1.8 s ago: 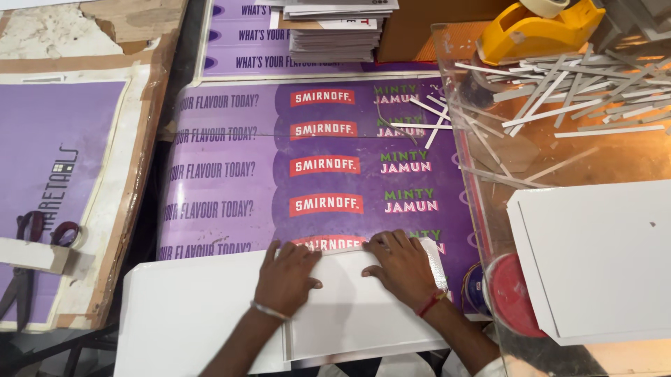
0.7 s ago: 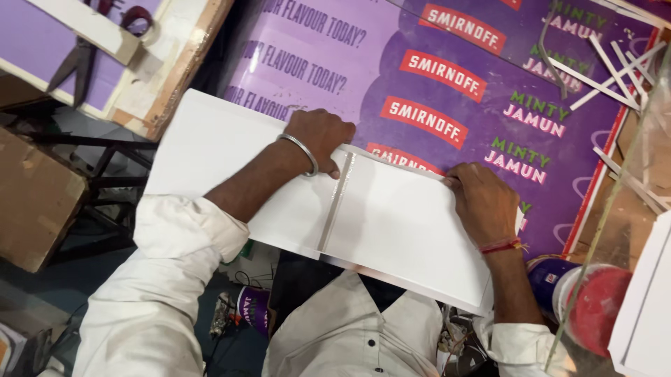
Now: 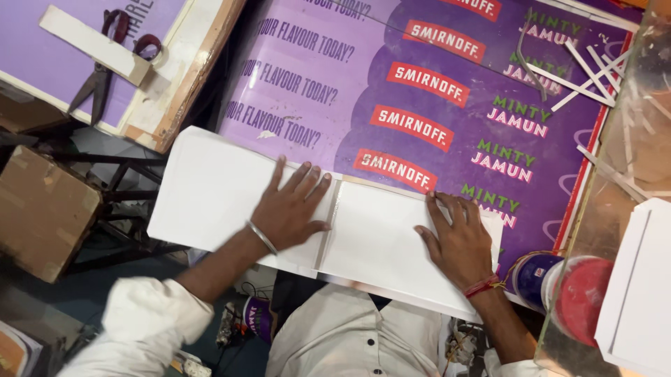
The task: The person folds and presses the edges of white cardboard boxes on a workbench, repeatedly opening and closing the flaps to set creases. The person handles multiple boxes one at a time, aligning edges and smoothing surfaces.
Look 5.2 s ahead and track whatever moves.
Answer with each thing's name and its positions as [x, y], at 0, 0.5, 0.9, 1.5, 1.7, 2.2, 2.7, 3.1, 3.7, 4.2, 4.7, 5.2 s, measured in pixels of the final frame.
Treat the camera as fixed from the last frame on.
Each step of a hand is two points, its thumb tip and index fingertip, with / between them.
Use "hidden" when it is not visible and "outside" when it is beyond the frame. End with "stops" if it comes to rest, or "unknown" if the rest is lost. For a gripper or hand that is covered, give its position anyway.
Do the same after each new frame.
white cardboard cover with printed back: [327, 225] [330, 236] [332, 234] [337, 238] [338, 238] [341, 234] [338, 239] [339, 243] [337, 245] [357, 247] [386, 265] [374, 250]
left hand: [331, 225]/[327, 173] [272, 195]/[233, 142] [214, 168]/[219, 146] [196, 166]/[191, 149] [197, 164]/[187, 148] [198, 170]/[202, 139] [192, 175]/[175, 166] [245, 174]/[214, 136] [333, 203]/[291, 155] [451, 268]/[435, 201] [395, 247]/[360, 198] [420, 257]/[397, 200]
right hand: [419, 229]/[432, 197] [421, 233]/[433, 197] [425, 234]/[435, 199] [431, 236]/[440, 200] [432, 235]/[440, 199] [435, 234]/[446, 198] [435, 236]/[443, 200] [435, 239]/[444, 203] [430, 239]/[438, 205] [445, 245]/[461, 213] [464, 267]/[502, 233] [452, 251]/[490, 219]

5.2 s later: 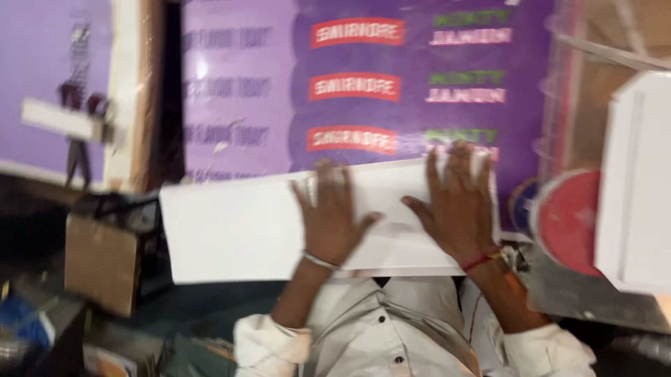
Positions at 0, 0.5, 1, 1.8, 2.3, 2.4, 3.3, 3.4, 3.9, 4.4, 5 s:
white cardboard cover with printed back: [325, 222] [299, 225] [300, 225] [301, 220] [368, 82] [369, 92] [368, 262] [364, 276] [363, 276] [365, 276] [374, 281]
left hand: [376, 213]/[335, 166] [226, 188]/[178, 173] [217, 236]/[193, 224] [225, 275]/[224, 268] [280, 191]/[277, 170] [306, 198]/[308, 180] [273, 301]/[312, 294] [254, 313]/[309, 322] [303, 193]/[293, 174] [321, 175]/[298, 124] [328, 169]/[312, 121]
right hand: [403, 196]/[437, 149] [388, 200]/[421, 148] [384, 192]/[414, 145] [365, 188]/[373, 132] [439, 181]/[471, 126] [440, 187]/[449, 146] [392, 198]/[387, 184] [374, 208]/[370, 198] [324, 217]/[317, 209] [329, 220]/[324, 212] [334, 220]/[329, 213]

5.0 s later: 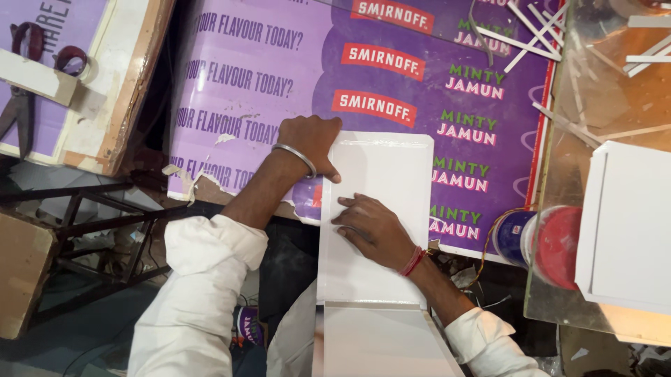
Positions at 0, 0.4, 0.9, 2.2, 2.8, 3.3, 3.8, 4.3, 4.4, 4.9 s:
white cardboard cover with printed back: [373, 295] [375, 295] [375, 300] [375, 318] [381, 277] [375, 262] [373, 128] [383, 103] [380, 139] [346, 233]
left hand: [335, 183]/[327, 135] [337, 183]/[330, 135] [338, 187]/[331, 140] [352, 211]/[343, 175] [367, 210]/[342, 162] [331, 280]/[309, 245] [241, 127]/[227, 108] [346, 187]/[337, 161] [341, 199]/[339, 183] [294, 259]/[304, 262]
right hand: [341, 232]/[338, 225] [418, 164]/[425, 154] [415, 170]/[433, 152] [412, 192]/[418, 176] [387, 200]/[390, 168] [393, 191]/[393, 176] [484, 154]/[479, 148] [380, 227]/[383, 215] [396, 224]/[398, 215] [403, 198]/[402, 193]

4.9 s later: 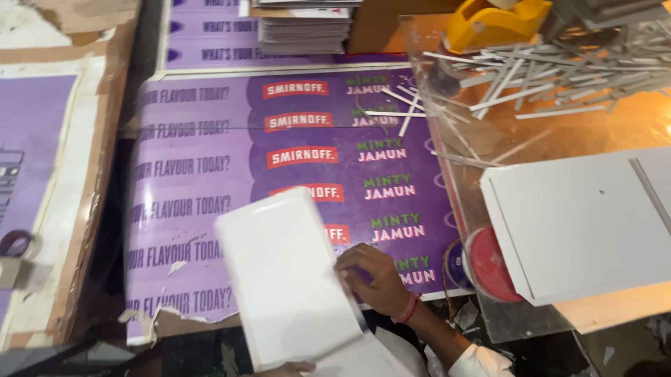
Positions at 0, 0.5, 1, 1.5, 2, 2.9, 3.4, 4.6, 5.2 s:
white cardboard cover with printed back: [306, 325] [320, 366] [318, 372] [326, 372] [327, 367] [325, 376] [327, 373] outside outside
left hand: [268, 374]/[279, 371] [253, 296]/[237, 285] [257, 282]/[228, 252] [258, 280]/[231, 244] [261, 279]/[235, 240] [258, 287]/[235, 248] [259, 263]/[247, 249] [311, 278]/[269, 241] [279, 357]/[277, 343]
right hand: [342, 271]/[339, 267] [298, 295]/[291, 283] [301, 298]/[294, 285] [301, 297]/[296, 285] [326, 238]/[332, 215] [324, 246]/[325, 218] [317, 244]/[315, 217] [299, 267]/[298, 232] [319, 264]/[323, 226]

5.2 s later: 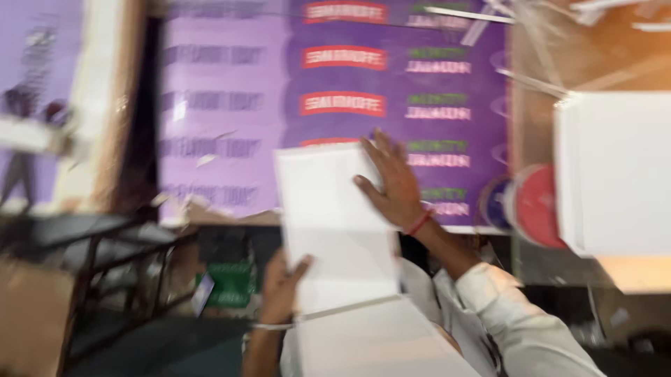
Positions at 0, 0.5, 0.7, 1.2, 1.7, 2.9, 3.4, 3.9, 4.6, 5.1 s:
white cardboard cover with printed back: [348, 293] [234, 40] [284, 28] [284, 28] [284, 28] hidden hidden hidden hidden hidden
white cardboard cover with small dark spot: [619, 174] [619, 174] [619, 174] [619, 174] [619, 174] [615, 177] [391, 158] [306, 158] [290, 189] [287, 192]
left hand: [306, 257]/[305, 245] [217, 36]/[212, 14] [381, 117]/[386, 106] [567, 210]/[536, 187] [595, 213]/[550, 195] [440, 219]/[437, 179] [199, 245]/[181, 219] [155, 202]/[96, 184] [333, 148]/[324, 116] [334, 144]/[326, 113]
right hand: [357, 178]/[368, 140] [394, 192]/[390, 184] [430, 252]/[426, 243] [624, 193]/outside [635, 198]/outside [574, 222]/[596, 186] [434, 142]/[424, 64] [359, 126]/[344, 87] [351, 136]/[341, 111] [385, 131]/[412, 94]

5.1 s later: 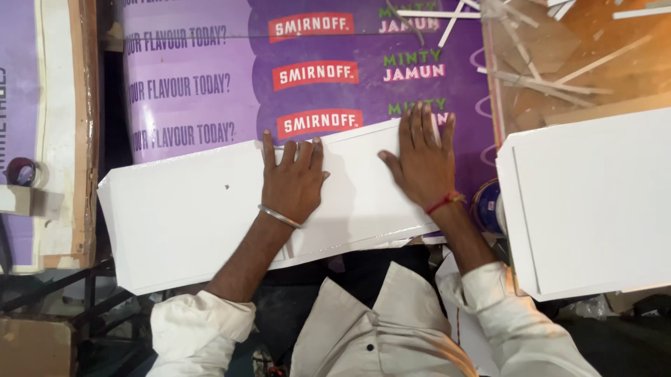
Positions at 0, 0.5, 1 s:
left hand: [326, 170]/[315, 138] [281, 164]/[262, 130] [279, 161]/[259, 138]
right hand: [379, 149]/[406, 108] [318, 178]/[323, 125] [323, 170]/[310, 128]

